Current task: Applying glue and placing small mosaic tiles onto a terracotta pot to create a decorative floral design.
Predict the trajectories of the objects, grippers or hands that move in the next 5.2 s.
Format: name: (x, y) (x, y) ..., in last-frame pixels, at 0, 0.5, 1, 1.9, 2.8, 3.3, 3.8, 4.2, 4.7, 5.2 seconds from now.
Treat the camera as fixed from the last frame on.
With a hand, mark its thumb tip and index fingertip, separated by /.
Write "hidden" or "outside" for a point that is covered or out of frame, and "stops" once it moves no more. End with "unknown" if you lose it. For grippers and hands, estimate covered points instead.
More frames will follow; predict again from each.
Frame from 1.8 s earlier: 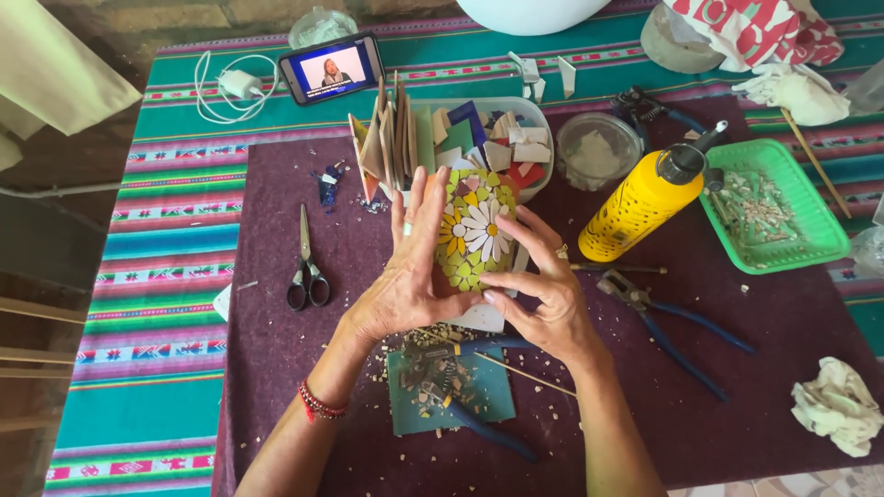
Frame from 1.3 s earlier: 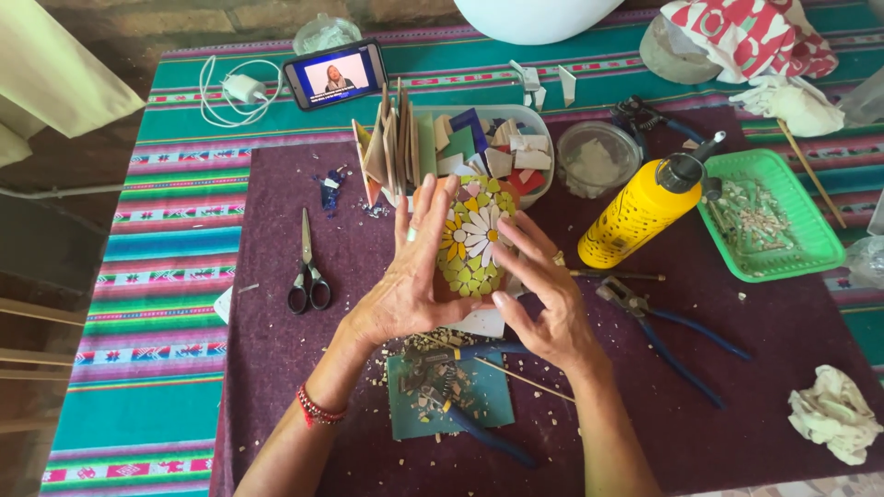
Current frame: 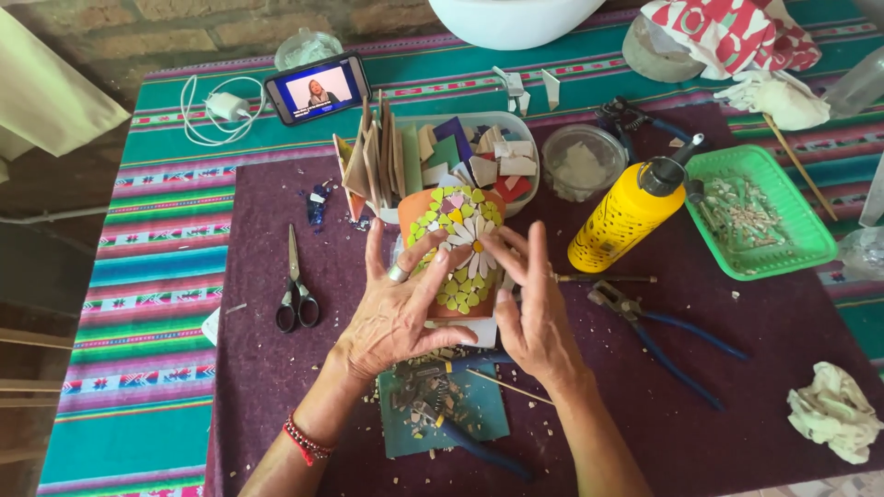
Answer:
terracotta pot with flower mosaic: (450, 251) (454, 250) (442, 253) (399, 251) (362, 259) (365, 257) (380, 253) stops
left hand: (475, 346)/(447, 249) (487, 351)/(472, 240) (465, 363)/(400, 265) (430, 381)/(369, 274) (397, 370)/(326, 278) (397, 360)/(328, 268) (419, 343)/(370, 252) (436, 354)/(367, 245) (437, 354)/(362, 229) (410, 339)/(329, 225)
right hand: (503, 290)/(537, 216) (496, 291)/(535, 218) (464, 308)/(464, 244) (434, 329)/(456, 255) (400, 298)/(401, 221) (401, 298)/(404, 223) (399, 299)/(410, 221) (406, 295)/(418, 224) (405, 287)/(422, 214) (428, 268)/(437, 202)

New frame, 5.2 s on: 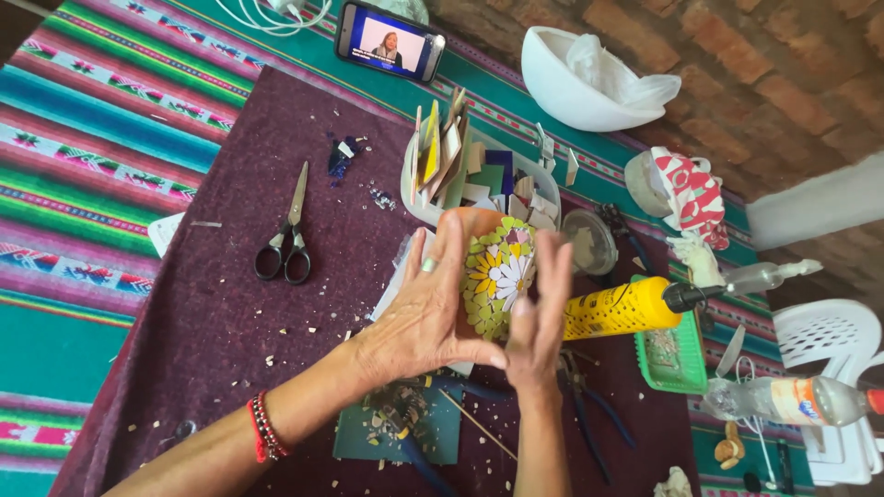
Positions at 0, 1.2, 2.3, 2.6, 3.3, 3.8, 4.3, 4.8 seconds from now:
terracotta pot with flower mosaic: (490, 272) (497, 282) (513, 299) (512, 299) (514, 293) (503, 278) (516, 272) (495, 273)
left hand: (498, 365)/(454, 217) (493, 370)/(426, 222) (479, 412)/(458, 242) (467, 329)/(456, 238) (482, 376)/(462, 236) (471, 359)/(466, 245) (440, 298)/(476, 253) (413, 276)/(464, 266)
right hand: (524, 301)/(569, 250) (474, 347)/(525, 292) (480, 349)/(601, 330) (486, 345)/(595, 342) (462, 350)/(621, 346) (488, 350)/(585, 344) (474, 351)/(499, 358) (488, 366)/(495, 370)

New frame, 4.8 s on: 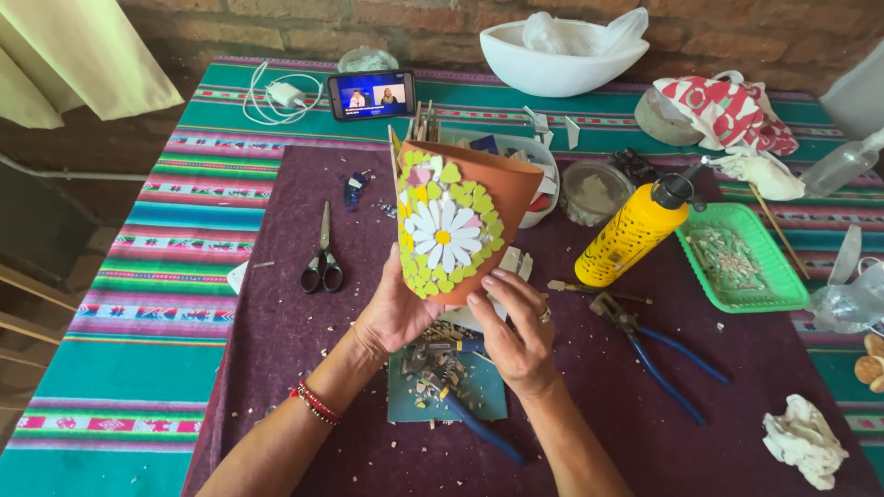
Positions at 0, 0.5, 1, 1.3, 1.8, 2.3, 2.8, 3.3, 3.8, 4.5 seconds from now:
terracotta pot with flower mosaic: (459, 222) (461, 226) (477, 235) (466, 257) (466, 241) (473, 223) (475, 241) (464, 249) (466, 253) (466, 240)
left hand: (393, 245)/(451, 234) (400, 253)/(443, 225) (413, 260)/(449, 223) (413, 242)/(450, 237) (430, 273)/(392, 193) (485, 286)/(413, 201) (488, 293)/(432, 207) (482, 296)/(431, 218) (483, 292)/(428, 236) (475, 295)/(421, 211)
right hand: (471, 298)/(468, 295) (466, 301)/(512, 276) (440, 331)/(507, 264) (547, 293)/(550, 250) (499, 287)/(497, 271) (484, 297)/(490, 278) (470, 311)/(475, 274) (460, 309)/(462, 278) (468, 305)/(468, 268) (471, 300)/(474, 264)

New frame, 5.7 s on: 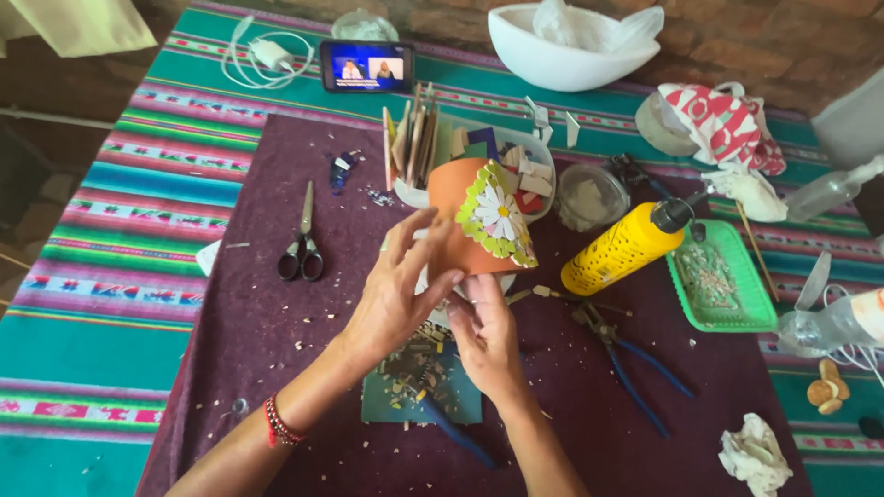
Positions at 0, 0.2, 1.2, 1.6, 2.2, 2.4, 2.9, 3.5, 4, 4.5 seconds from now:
terracotta pot with flower mosaic: (478, 218) (469, 219) (456, 248) (460, 247) (448, 250) (447, 240) (450, 247) (456, 275) (450, 260) (442, 252)
left hand: (460, 275)/(453, 224) (449, 274)/(464, 253) (377, 298)/(397, 244) (393, 273)/(404, 232) (425, 276)/(418, 242) (405, 279)/(413, 234) (399, 292)/(404, 243) (398, 325)/(398, 267) (420, 308)/(384, 244) (421, 283)/(424, 281)
right hand: (446, 307)/(462, 252) (431, 318)/(444, 248) (497, 310)/(504, 297) (499, 297)/(507, 307) (478, 328)/(501, 324) (472, 332)/(486, 298) (478, 310)/(496, 284) (489, 329)/(503, 339) (459, 296)/(467, 282) (454, 275)/(452, 270)

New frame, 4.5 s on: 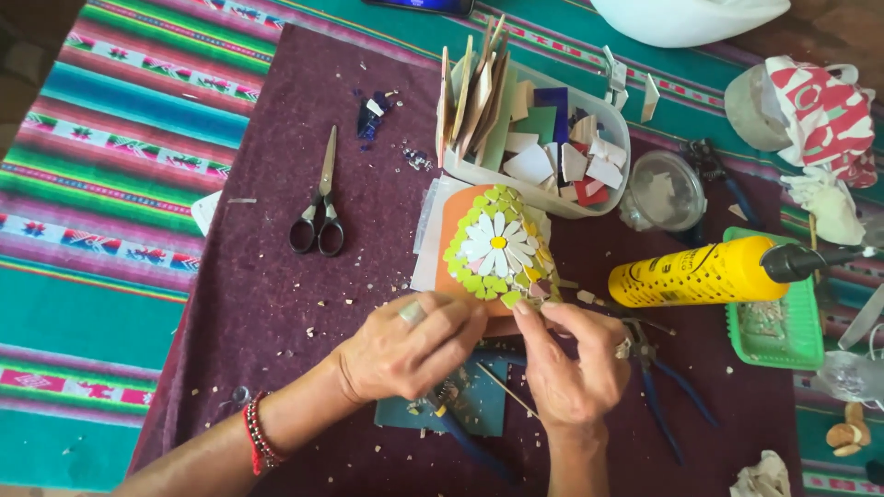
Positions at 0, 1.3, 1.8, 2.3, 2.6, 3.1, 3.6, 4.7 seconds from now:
yellow glue bottle: (704, 272) (704, 272) (704, 272) (704, 272) (704, 272) (743, 270) (772, 284) (862, 336)
left hand: (475, 308)/(484, 312) (540, 372)/(547, 349) (548, 367)/(554, 349) (552, 360)/(557, 348) (575, 363)/(582, 351) (746, 324)/(771, 222) (862, 388)/(792, 249) (726, 401)/(727, 394)
right hand: (518, 305)/(520, 303) (570, 302)/(575, 297) (579, 310)/(576, 302) (575, 307)/(578, 297) (578, 319)/(588, 303) (723, 322)/(823, 310) (755, 316)/(754, 279) outside

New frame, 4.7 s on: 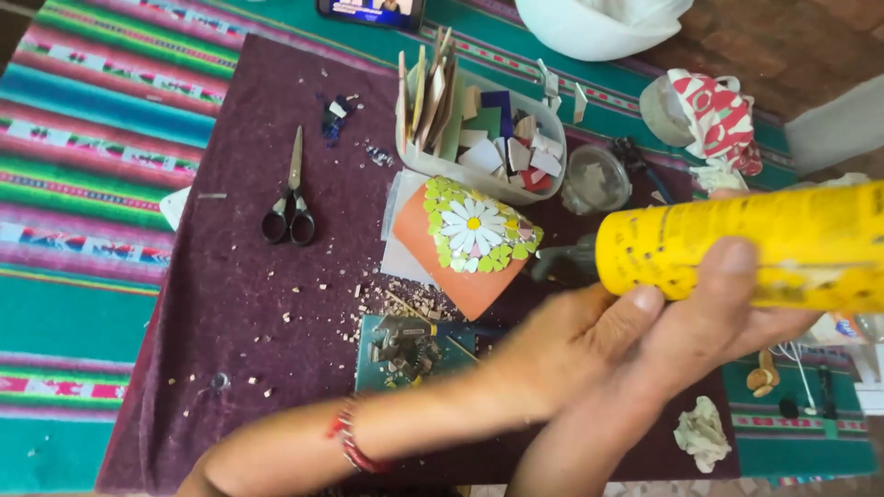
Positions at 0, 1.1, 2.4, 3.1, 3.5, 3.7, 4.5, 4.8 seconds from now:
yellow glue bottle: (739, 251) (723, 165) (713, 163) (701, 166) (730, 175) (728, 164) (717, 158) (714, 159)
left hand: (644, 295)/(650, 304) (592, 285)/(633, 153) (591, 285)/(626, 159) (594, 286)/(637, 161) (604, 291)/(647, 141) (604, 287)/(645, 141) (594, 280)/(631, 147) (586, 283)/(626, 147)
right hand: (760, 235)/(845, 231) (581, 199)/(703, 167) (573, 194)/(695, 167) (567, 195)/(681, 173) (591, 208)/(693, 195) (588, 204)/(700, 174) (580, 194)/(694, 161) (577, 196)/(691, 160)

